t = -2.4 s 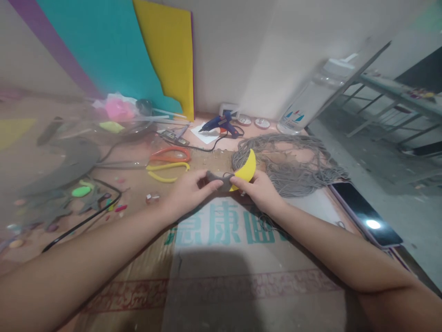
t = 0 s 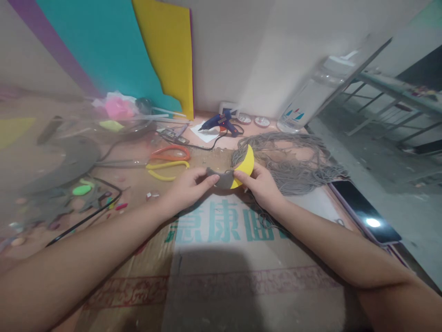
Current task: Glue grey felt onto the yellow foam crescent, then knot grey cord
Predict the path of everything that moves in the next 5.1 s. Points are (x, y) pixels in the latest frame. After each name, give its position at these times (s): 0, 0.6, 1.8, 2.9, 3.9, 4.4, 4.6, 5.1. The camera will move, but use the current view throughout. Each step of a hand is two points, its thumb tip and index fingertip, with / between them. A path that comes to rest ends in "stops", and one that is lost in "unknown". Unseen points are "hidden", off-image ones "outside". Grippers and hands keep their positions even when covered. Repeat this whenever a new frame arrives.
yellow and grey foam crescent: (235, 176) (235, 178) (226, 185) (219, 187) (220, 189) (220, 193) stops
grey cord: (232, 172) (233, 172) (236, 170) (232, 173) (231, 182) stops
left hand: (219, 177)/(210, 189) (219, 179)/(209, 189) (217, 169)/(211, 172) (215, 167)/(210, 173) (221, 176)/(214, 183) (220, 178)/(215, 185) (220, 175)/(215, 181) (219, 174)/(213, 182)
right hand: (233, 172)/(236, 173) (235, 168)/(237, 171) (240, 176)/(233, 165) (237, 171)/(231, 174) (229, 179)/(231, 184) (228, 182)/(233, 190) (230, 180)/(234, 188) (231, 179)/(232, 187)

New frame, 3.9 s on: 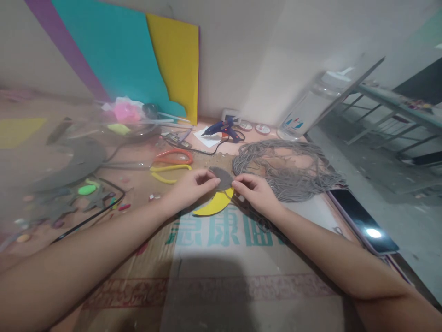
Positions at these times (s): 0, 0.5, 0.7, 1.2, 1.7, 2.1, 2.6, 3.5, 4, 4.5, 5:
yellow and grey foam crescent: (221, 194) (220, 198) (223, 199) (223, 199) (220, 183) (218, 187) (220, 188) (220, 190) (221, 189) (220, 185) (219, 181)
blue hot glue gun: (222, 127) (222, 127) (222, 127) (222, 127) (222, 127) (222, 127) (222, 127) (252, 124) (262, 177) (263, 184) (256, 199)
grey cord: (232, 187) (231, 190) (232, 190) (232, 189) (236, 205) stops
left hand: (223, 181)/(215, 188) (222, 182)/(216, 189) (221, 180)/(216, 185) (221, 179)/(214, 186) (211, 165)/(204, 173) (213, 168)/(207, 175) (214, 170)/(209, 176) (215, 171)/(211, 177) (213, 169)/(208, 177) (210, 166)/(205, 175) (207, 163)/(201, 171)
right hand: (230, 184)/(232, 189) (229, 187)/(233, 194) (231, 185)/(234, 193) (232, 183)/(233, 192) (238, 210)/(238, 214) (249, 185)/(250, 190) (233, 141)/(233, 131) (243, 135)/(242, 141) (249, 186)/(252, 189) (246, 191)/(246, 185) (241, 207)/(239, 197)

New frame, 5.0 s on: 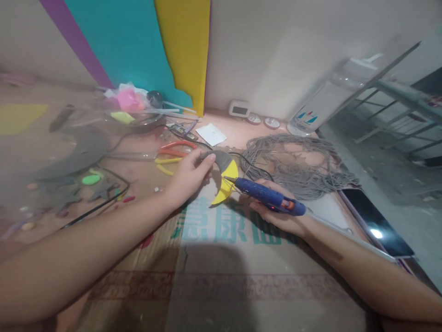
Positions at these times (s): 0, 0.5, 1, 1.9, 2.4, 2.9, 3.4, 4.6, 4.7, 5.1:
blue hot glue gun: (268, 196) (276, 185) (263, 192) (262, 190) (262, 191) (264, 189) (265, 187) (268, 183) stops
right hand: (250, 204)/(247, 193) (255, 193)/(259, 190) (250, 199)/(256, 198) (246, 198)/(258, 200) (246, 198)/(257, 200) (247, 195)/(259, 197) (249, 193)/(260, 196) (254, 189)/(265, 193) (254, 189)/(264, 193) (257, 186)/(261, 189)

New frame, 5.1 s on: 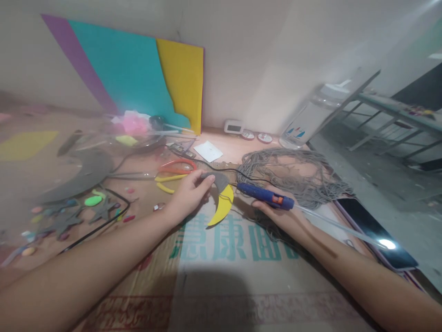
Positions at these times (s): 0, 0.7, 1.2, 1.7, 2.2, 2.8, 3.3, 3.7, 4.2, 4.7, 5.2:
yellow and grey foam crescent: (224, 196) (225, 197) (226, 197) (225, 200) (227, 199) (224, 197) (225, 197) (224, 197) (226, 203) (227, 207) (227, 211)
blue hot glue gun: (264, 196) (265, 190) (289, 184) (227, 129) (226, 138) stops
grey cord: (244, 215) (244, 215) (244, 215) (244, 215) (244, 215) (244, 215) (232, 201) (236, 200) (240, 192) stops
left hand: (215, 177)/(210, 184) (218, 176)/(211, 183) (217, 179)/(211, 186) (218, 180)/(213, 186) (219, 179)/(213, 185) (218, 177)/(213, 183) (218, 179)/(213, 185) (218, 182)/(217, 185) (222, 188)/(220, 193) (224, 193)/(222, 198) (226, 196)/(223, 201)
right hand: (253, 200)/(258, 202) (255, 194)/(257, 195) (268, 195)/(263, 181) (228, 136)/(231, 133) (229, 145)/(229, 144) (251, 164)/(248, 160) (228, 201)/(233, 209) (235, 201)/(236, 204) (243, 190)/(242, 193) (240, 192)/(240, 195) (239, 194)/(236, 195)

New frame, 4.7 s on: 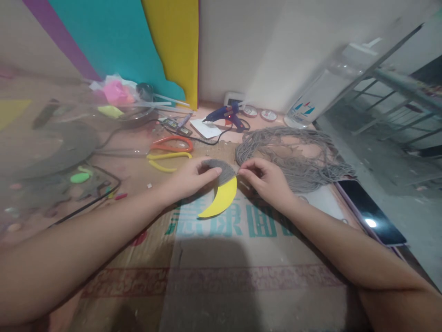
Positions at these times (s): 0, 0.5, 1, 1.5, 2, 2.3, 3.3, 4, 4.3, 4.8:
left hand: (222, 171)/(220, 178) (224, 175)/(221, 180) (223, 172)/(222, 177) (225, 180)/(224, 184) (224, 174)/(222, 150) (226, 187)/(229, 167) (226, 186)/(231, 170) (228, 176)/(216, 184) (224, 169)/(213, 177) (225, 171)/(213, 179)
right hand: (239, 171)/(239, 174) (238, 173)/(235, 174) (244, 168)/(237, 156) (235, 175)/(232, 177) (237, 172)/(241, 179) (236, 174)/(239, 181) (235, 175)/(239, 183) (235, 173)/(235, 179) (236, 177)/(234, 161) (234, 177)/(235, 182)

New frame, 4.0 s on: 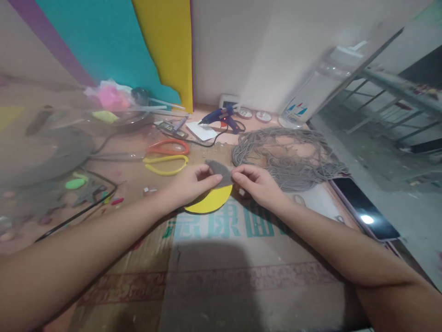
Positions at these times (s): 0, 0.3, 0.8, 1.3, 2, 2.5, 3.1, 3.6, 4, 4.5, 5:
grey cord: (233, 174) (232, 175) (231, 177) (232, 175) (230, 183) (230, 183) (232, 177) stops
right hand: (231, 175)/(231, 180) (232, 178)/(229, 162) (230, 179)/(231, 183) (233, 175)/(228, 173) (224, 187)/(228, 187) (224, 185)/(229, 189) (230, 178)/(232, 180) (232, 177)/(230, 178) (229, 179)/(232, 186) (233, 173)/(233, 186) (230, 178)/(231, 181)

